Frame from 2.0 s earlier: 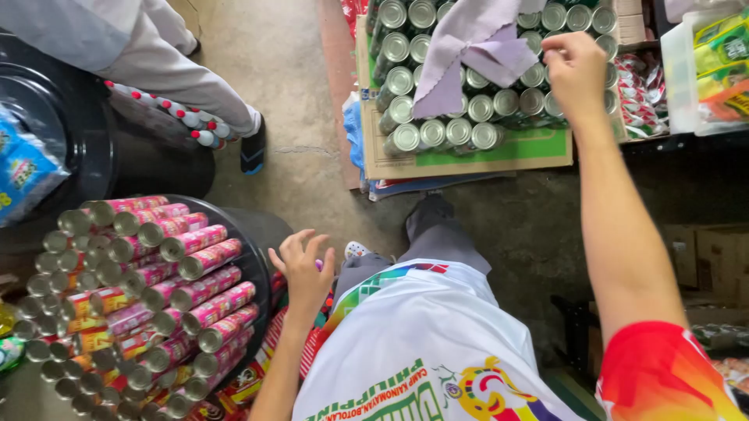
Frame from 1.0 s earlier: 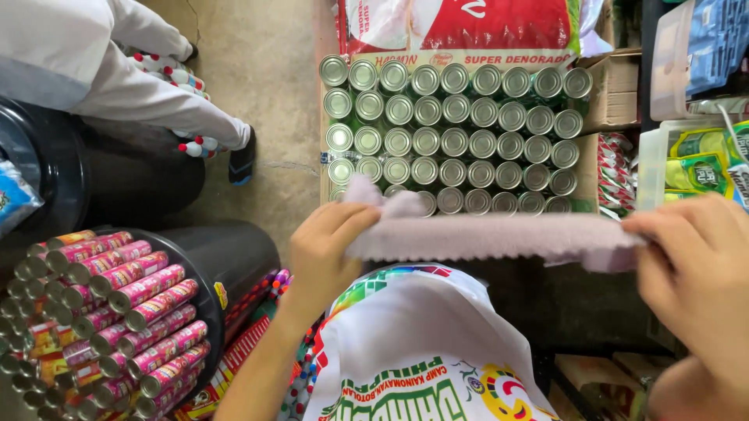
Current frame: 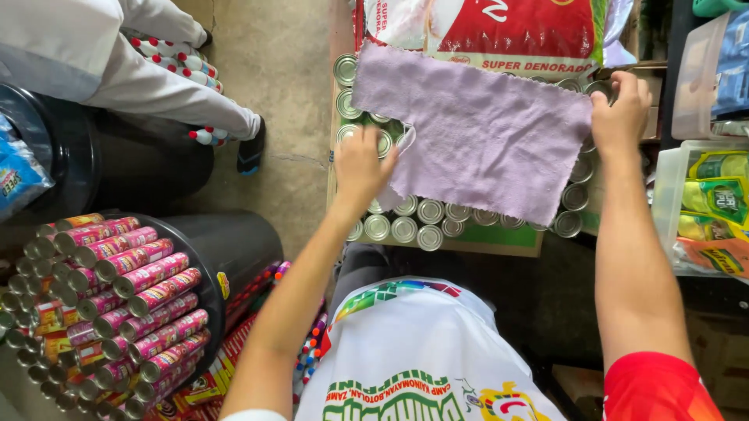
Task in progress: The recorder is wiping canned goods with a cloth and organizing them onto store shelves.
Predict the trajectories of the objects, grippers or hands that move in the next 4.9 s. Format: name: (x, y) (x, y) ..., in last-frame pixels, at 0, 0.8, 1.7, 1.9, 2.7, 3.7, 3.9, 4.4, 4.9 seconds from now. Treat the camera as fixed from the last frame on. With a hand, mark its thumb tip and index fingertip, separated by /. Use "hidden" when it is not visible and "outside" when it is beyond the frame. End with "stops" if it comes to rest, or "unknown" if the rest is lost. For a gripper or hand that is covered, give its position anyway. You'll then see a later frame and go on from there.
lavender cloth: (474, 134) (482, 131) (489, 135) (484, 131) (478, 131) (481, 128) (479, 128) (509, 131) (503, 137)
left hand: (397, 150)/(379, 137) (360, 153)/(361, 153) (370, 90)/(363, 86) (368, 71)/(362, 68) (374, 95)/(373, 79) (359, 73)/(351, 75) (353, 74)/(347, 78) (458, 81)/(457, 92) (425, 185)/(436, 167)
right hand: (592, 100)/(604, 84) (501, 182)/(520, 147) (436, 198)/(436, 189) (417, 184)/(410, 170) (399, 195)/(416, 145) (449, 180)/(456, 187) (449, 188)/(458, 193) (476, 98)/(465, 104) (455, 102)/(462, 105)

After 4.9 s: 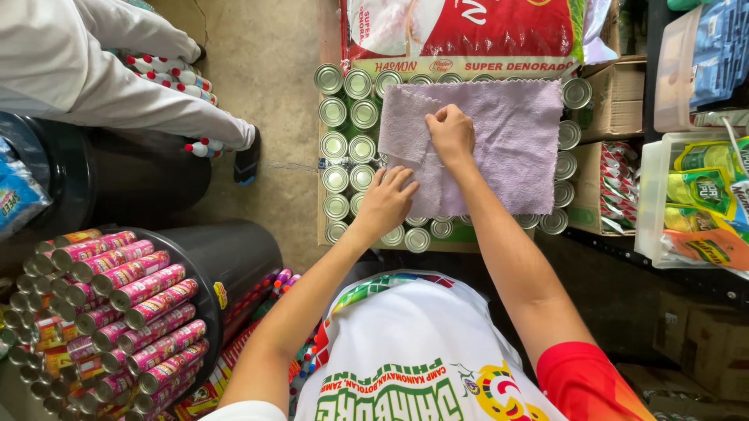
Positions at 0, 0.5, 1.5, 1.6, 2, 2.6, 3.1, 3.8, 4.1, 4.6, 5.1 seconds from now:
lavender cloth: (477, 149) (472, 154) (483, 152) (483, 154) (487, 149) (486, 159) (487, 159) (482, 164) (491, 158) (506, 162) (507, 162)
left hand: (408, 202)/(416, 183) (406, 213)/(421, 191) (394, 197)/(385, 199) (395, 198)/(384, 197) (473, 208)/(476, 201) (479, 233)/(487, 223) (479, 230)/(478, 225) (435, 215)/(428, 212) (479, 242)/(489, 219) (484, 242)/(488, 230) (508, 174)/(499, 170)
right hand: (428, 117)/(435, 120) (448, 103)/(452, 105) (389, 127)/(404, 127) (405, 120)/(416, 122) (488, 122)/(493, 120) (497, 136)/(501, 136) (499, 136)/(503, 141) (435, 132)/(442, 135) (520, 131)/(522, 132) (518, 138)/(538, 135) (514, 140)/(526, 137)

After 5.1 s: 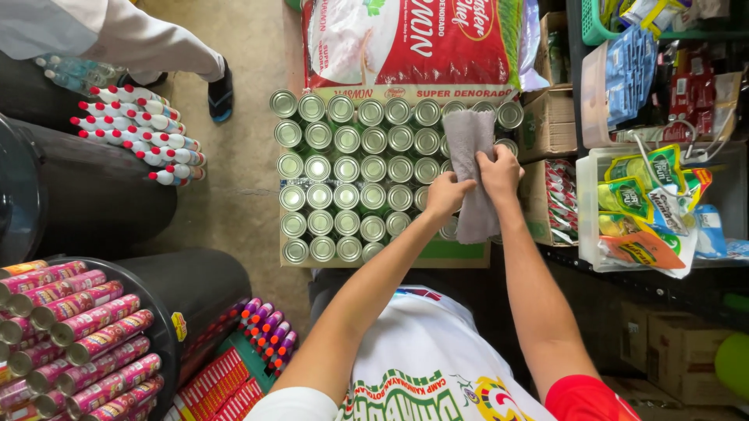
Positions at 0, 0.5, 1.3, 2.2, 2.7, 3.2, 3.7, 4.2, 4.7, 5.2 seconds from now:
lavender cloth: (473, 173) (408, 204) outside outside outside outside outside outside outside outside
left hand: (474, 183)/(465, 180) (404, 230)/(405, 201) outside outside outside outside outside outside outside outside
right hand: (479, 153)/(489, 152) (419, 203)/(424, 166) outside outside outside outside outside outside outside (141, 416)/(160, 406)

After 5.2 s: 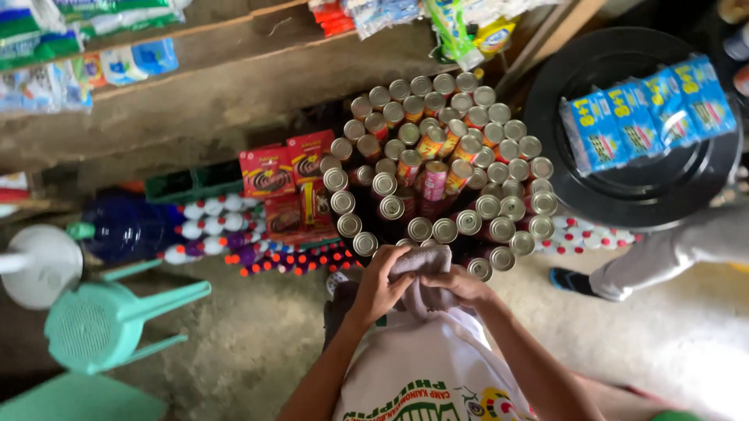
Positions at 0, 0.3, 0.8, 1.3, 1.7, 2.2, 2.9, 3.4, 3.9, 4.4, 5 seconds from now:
lavender cloth: (425, 274) (427, 270) (450, 245) (468, 273) (466, 266) (405, 158) (331, 201) (318, 200) (314, 210) (320, 224) (322, 172)
pink-labeled can: (337, 184) (337, 184) (337, 184) (343, 177) (332, 169) (364, 163) (336, 164) (324, 163) (324, 167) (339, 175) (321, 177)
left hand: (412, 275)/(408, 247) (414, 273)/(406, 249) (318, 251)/(301, 231) (334, 186)/(341, 152) (335, 183)/(335, 152) (340, 152)/(365, 134) (317, 161)/(337, 149) (298, 157)/(337, 148) (297, 165)/(327, 150) (346, 203)/(337, 155) (321, 192)/(300, 144)
right hand: (425, 280)/(416, 278) (426, 274)/(413, 268) (456, 242)/(448, 240) (472, 269)/(468, 254) (470, 259)/(467, 242) (388, 175)/(411, 142) (338, 210)/(338, 170) (322, 222)/(311, 187) (297, 230)/(314, 193) (314, 251)/(319, 207) (329, 209)/(297, 171)

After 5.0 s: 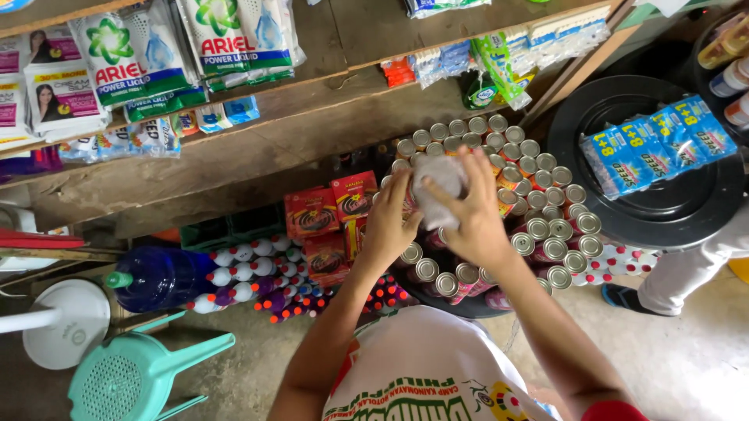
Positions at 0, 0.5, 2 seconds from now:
lavender cloth: (438, 191) (454, 200) (428, 227)
pink-labeled can: (421, 199) (423, 200) (395, 172)
left hand: (420, 213)/(408, 171) (425, 218)/(417, 171) (377, 175)/(405, 165)
right hand: (438, 223)/(421, 189) (453, 208)/(440, 169) (431, 240)/(419, 205)

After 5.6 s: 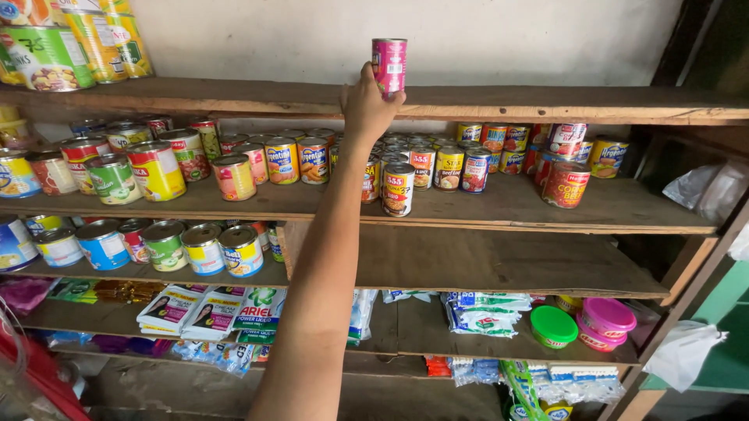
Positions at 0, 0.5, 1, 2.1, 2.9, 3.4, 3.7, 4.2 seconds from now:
pink-labeled can: (389, 67) (390, 64) (400, 109) hidden hidden hidden hidden hidden
left hand: (401, 94)/(376, 69) (399, 85)/(376, 69) (409, 120)/(373, 95) outside outside outside outside outside

